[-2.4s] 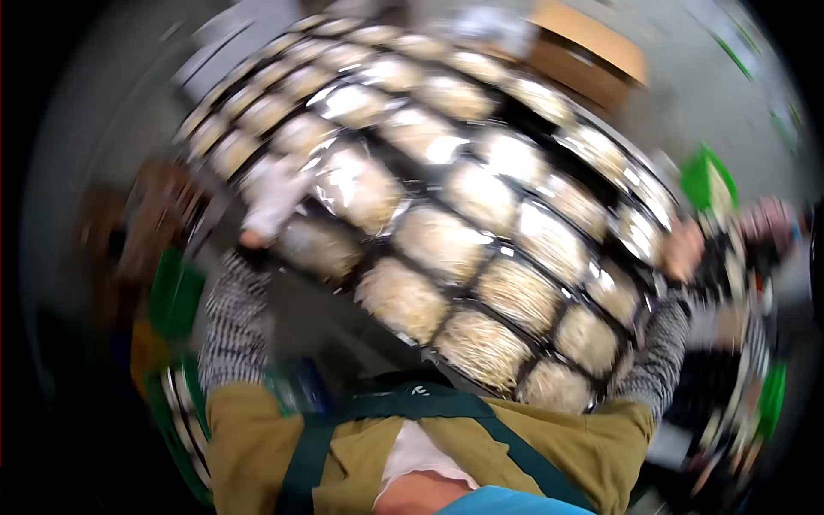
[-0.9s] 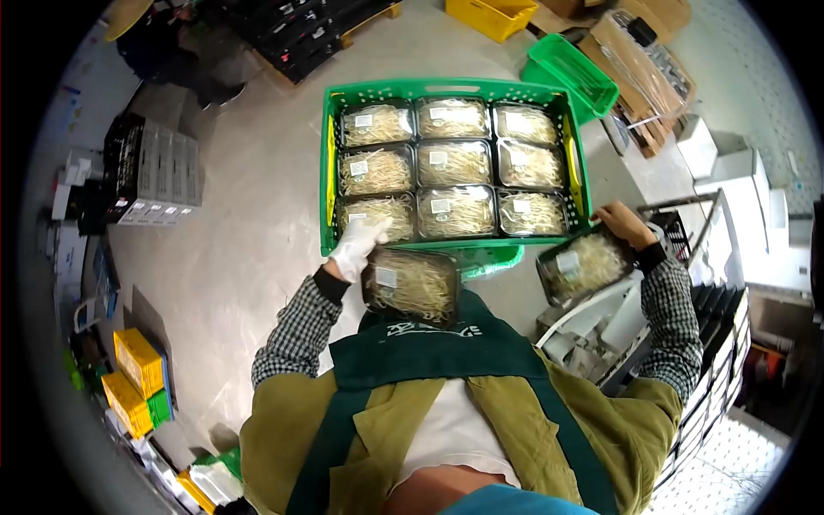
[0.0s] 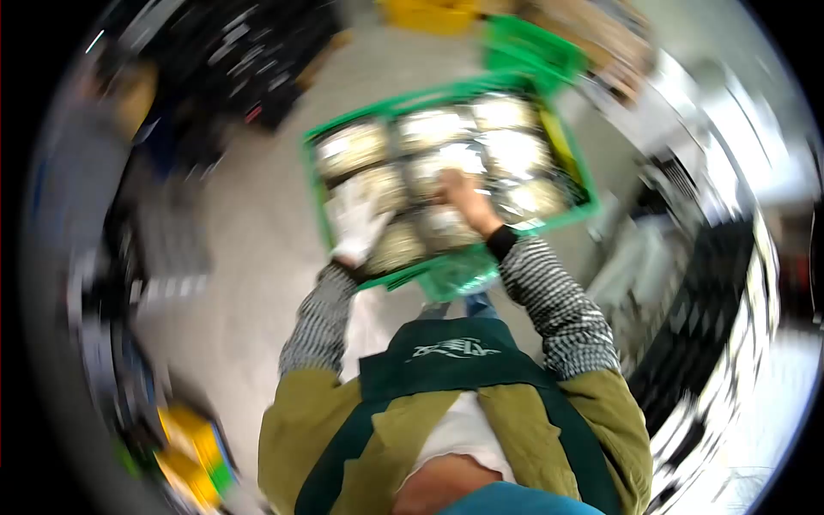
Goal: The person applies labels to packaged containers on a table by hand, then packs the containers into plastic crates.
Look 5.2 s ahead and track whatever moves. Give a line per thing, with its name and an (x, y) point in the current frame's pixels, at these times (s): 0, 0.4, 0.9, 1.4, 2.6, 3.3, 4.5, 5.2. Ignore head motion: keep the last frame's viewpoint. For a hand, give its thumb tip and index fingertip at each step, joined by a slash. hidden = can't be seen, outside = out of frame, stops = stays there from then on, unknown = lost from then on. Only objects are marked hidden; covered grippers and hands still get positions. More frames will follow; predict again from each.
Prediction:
bean sprout tray: (371, 191) hidden hidden hidden (385, 222) hidden hidden hidden
bean sprout tray: (393, 245) hidden hidden hidden (385, 278) hidden hidden hidden
bean sprout tray: (451, 225) hidden hidden hidden (482, 243) hidden hidden hidden
bean sprout tray: hidden hidden (744, 344) (741, 332) (495, 118) (526, 105) hidden hidden
bean sprout tray: hidden hidden (706, 382) (697, 371) (502, 188) (537, 156) hidden hidden
bean sprout tray: hidden hidden outside outside (740, 376) hidden hidden hidden
bean sprout tray: hidden hidden hidden hidden hidden hidden (744, 272) (554, 213)
bean sprout tray: hidden hidden hidden hidden hidden hidden (720, 333) (552, 314)
bean sprout tray: hidden hidden hidden hidden hidden hidden (685, 475) (666, 258)
bean sprout tray: hidden hidden hidden hidden hidden hidden (667, 468) (652, 322)
left hand: (389, 212)/(377, 185) (563, 223)/(577, 186) (729, 373)/(734, 366) (729, 372)/(729, 357) (458, 135)/(452, 149) (470, 198)/(466, 160) (747, 326)/(748, 325) (531, 242)/(521, 231)
right hand: (443, 177)/(437, 181) (662, 401)/(661, 393) outside outside (741, 420)/(745, 412) (655, 226)/(655, 214) (668, 494)/(671, 497) (705, 281)/(706, 273)

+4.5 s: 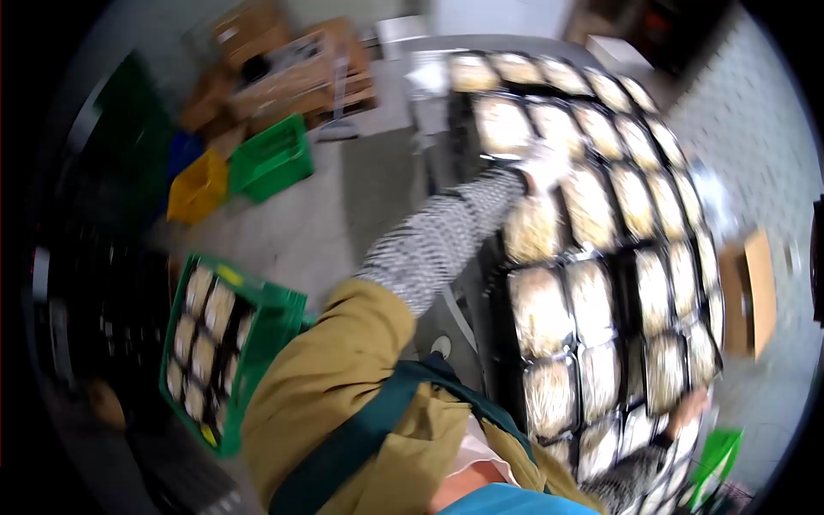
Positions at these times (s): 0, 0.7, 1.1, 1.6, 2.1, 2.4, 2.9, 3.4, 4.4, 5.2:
green plastic crate: (225, 354) (225, 354) (225, 354) (225, 354) (225, 354) (225, 354) (225, 354) (225, 354) (223, 357) (210, 423)
bean sprout tray: (505, 129) (224, 352) (228, 405) (215, 422) (216, 422) (216, 422) (216, 422) (216, 422) (226, 422) (223, 474)
bean sprout tray: (532, 225) (267, 401) (268, 438) (246, 438) (264, 396) (260, 416) (239, 318) (252, 309) (261, 317) (221, 395)
bean sprout tray: (700, 354) (238, 337) (217, 386) (219, 386) (219, 386) (219, 386) (219, 386) (219, 386) (228, 381) (216, 446)
bean sprout tray: (664, 373) (303, 375) (245, 380) (238, 326) (234, 337) (222, 350) (324, 416) hidden hidden hidden
left hand: (563, 171)/(565, 168) (190, 401)/(187, 398) (215, 446)/(218, 448) (189, 456)/(192, 451) (196, 414)/(202, 411) (196, 425)/(200, 418) (211, 358)/(205, 352) (205, 337)/(210, 333) (195, 422)/(193, 427) (197, 468)/(206, 469)
right hand: (694, 396)/(701, 395) (270, 316)/(274, 302) (211, 355)/(222, 351) (210, 310)/(210, 305) (215, 332)/(219, 325) (206, 347)/(194, 339) (349, 422)/(352, 411) (622, 402)/(634, 406) (222, 280)/(231, 273) (180, 349)/(186, 349)

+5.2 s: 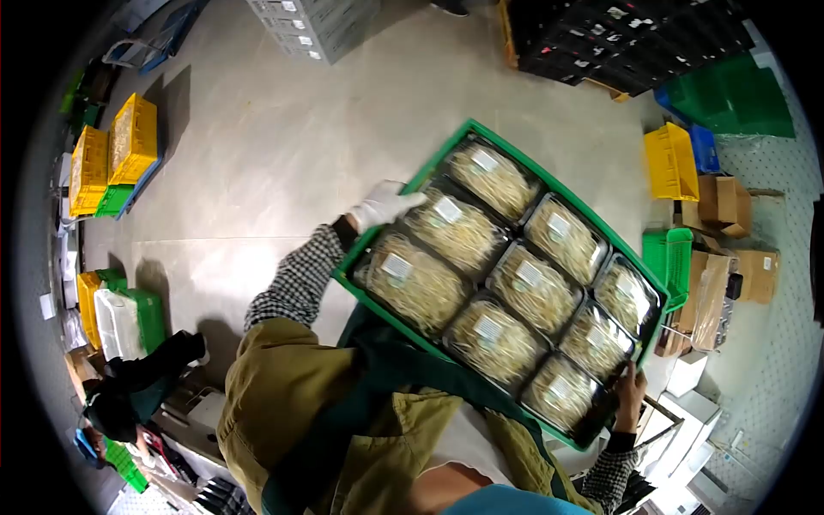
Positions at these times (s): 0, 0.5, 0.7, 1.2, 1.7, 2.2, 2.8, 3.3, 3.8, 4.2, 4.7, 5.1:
green plastic crate: (509, 283) (366, 208) (371, 189) (372, 189) (373, 182) stops
green folding crate: hidden (568, 276) (568, 276) (568, 276) (568, 276) (562, 300) (569, 293) (567, 300) (579, 309) (575, 306) (567, 306) (583, 317)
bean sprout tray: (415, 283) (276, 244) (306, 221) (330, 150) (330, 150) (330, 150) (330, 150) (330, 150) hidden hidden hidden hidden
bean sprout tray: (561, 393) (425, 259) (419, 221) (411, 161) (411, 161) (411, 161) (411, 161) (411, 161) hidden hidden hidden hidden
bean sprout tray: (493, 344) (351, 249) (364, 217) (370, 154) (370, 154) (370, 154) (370, 154) (370, 154) hidden hidden hidden hidden
small white label scrap: hidden hidden hidden hidden hidden hidden hidden hidden (617, 352) (596, 384) (568, 421) (546, 447)
left hand: (421, 200)/(411, 206) (273, 167)/(267, 183) (291, 178)/(286, 186) (300, 194)/(296, 193) (397, 228)/(400, 229) (534, 310)/(541, 303) (552, 336)/(554, 328) (554, 316)/(547, 301) (522, 295)/(533, 280) (499, 363)/(514, 349) (499, 363)/(503, 353) (513, 377)/(515, 364)
right hand: (632, 366)/(626, 373) (475, 204)/(478, 213) (455, 192)/(455, 198) (440, 204)/(442, 205) (473, 287)/(481, 279) (580, 292)/(586, 290) (581, 306)/(591, 310) (624, 344)/(630, 346) (645, 356)/(653, 354) (593, 341)/(594, 339) (645, 397)/(649, 393) (546, 452)/(551, 451)

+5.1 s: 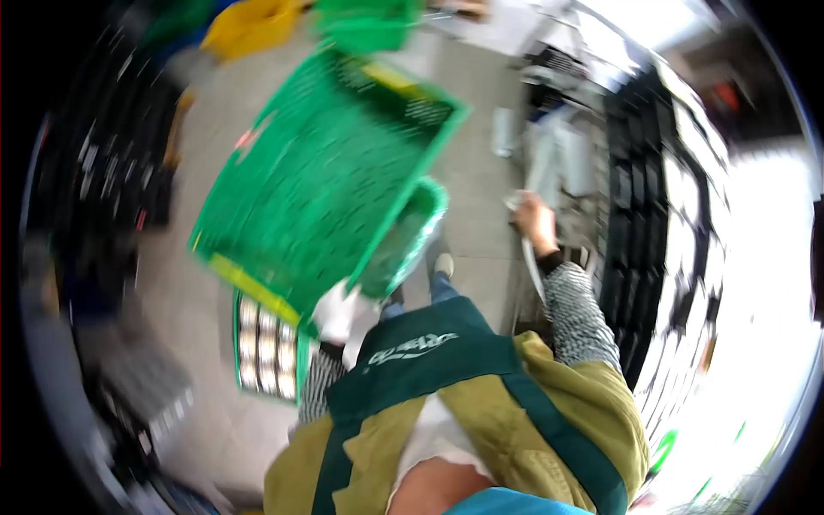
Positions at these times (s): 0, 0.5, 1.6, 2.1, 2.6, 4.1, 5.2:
green folding crate: (322, 180) (330, 161) stops
bean sprout tray: hidden (704, 139) (697, 99) (701, 52) (248, 151) hidden (598, 95)
bean sprout tray: hidden (688, 186) (677, 83) (689, 64) (297, 197) hidden (604, 120)
bean sprout tray: hidden hidden (703, 271) (715, 233) (726, 168) hidden (585, 69)
bean sprout tray: hidden hidden (675, 279) (691, 255) (712, 217) hidden (591, 95)
bean sprout tray: hidden hidden hidden hidden hidden (709, 145) (713, 124)
bean sprout tray: hidden hidden hidden hidden hidden (742, 245) (743, 267)
bean sprout tray: hidden hidden hidden hidden hidden (716, 240) (721, 290)
left hand: (359, 290)/(350, 281) (531, 149)/(521, 117) (691, 77)/(684, 71) (673, 17)/(661, 3) (233, 195)/(233, 208) (587, 57)/(580, 47) (720, 119)/(708, 111)
right hand: (518, 205)/(519, 196) (703, 294)/(710, 293) (707, 290)/(698, 294) (690, 287)/(693, 288) (716, 167)/(721, 163) (732, 232)/(733, 235) (744, 288)/(747, 287)

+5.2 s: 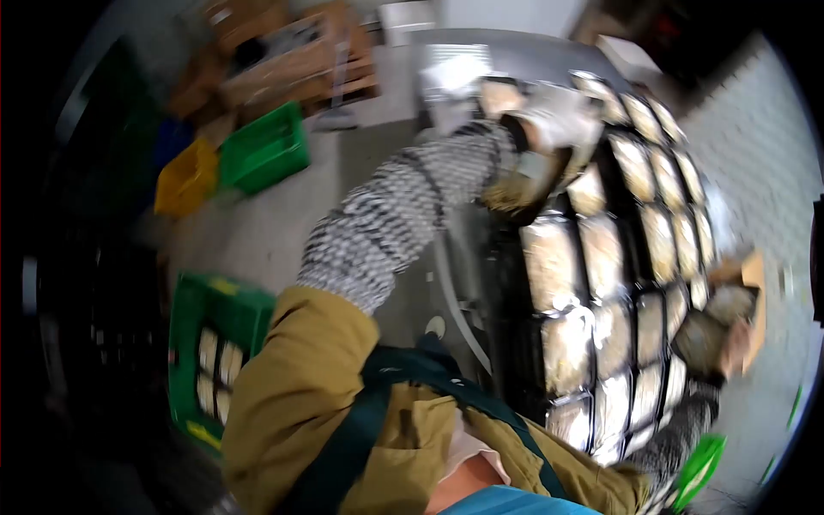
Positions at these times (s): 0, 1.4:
bean sprout tray: (579, 144) (162, 395)
bean sprout tray: (521, 184) (200, 418)
bean sprout tray: (730, 304) (173, 360)
bean sprout tray: (702, 341) (192, 370)
left hand: (594, 123)/(571, 117) (163, 426)/(167, 429)
right hand: (736, 332)/(741, 328) (208, 417)/(195, 396)

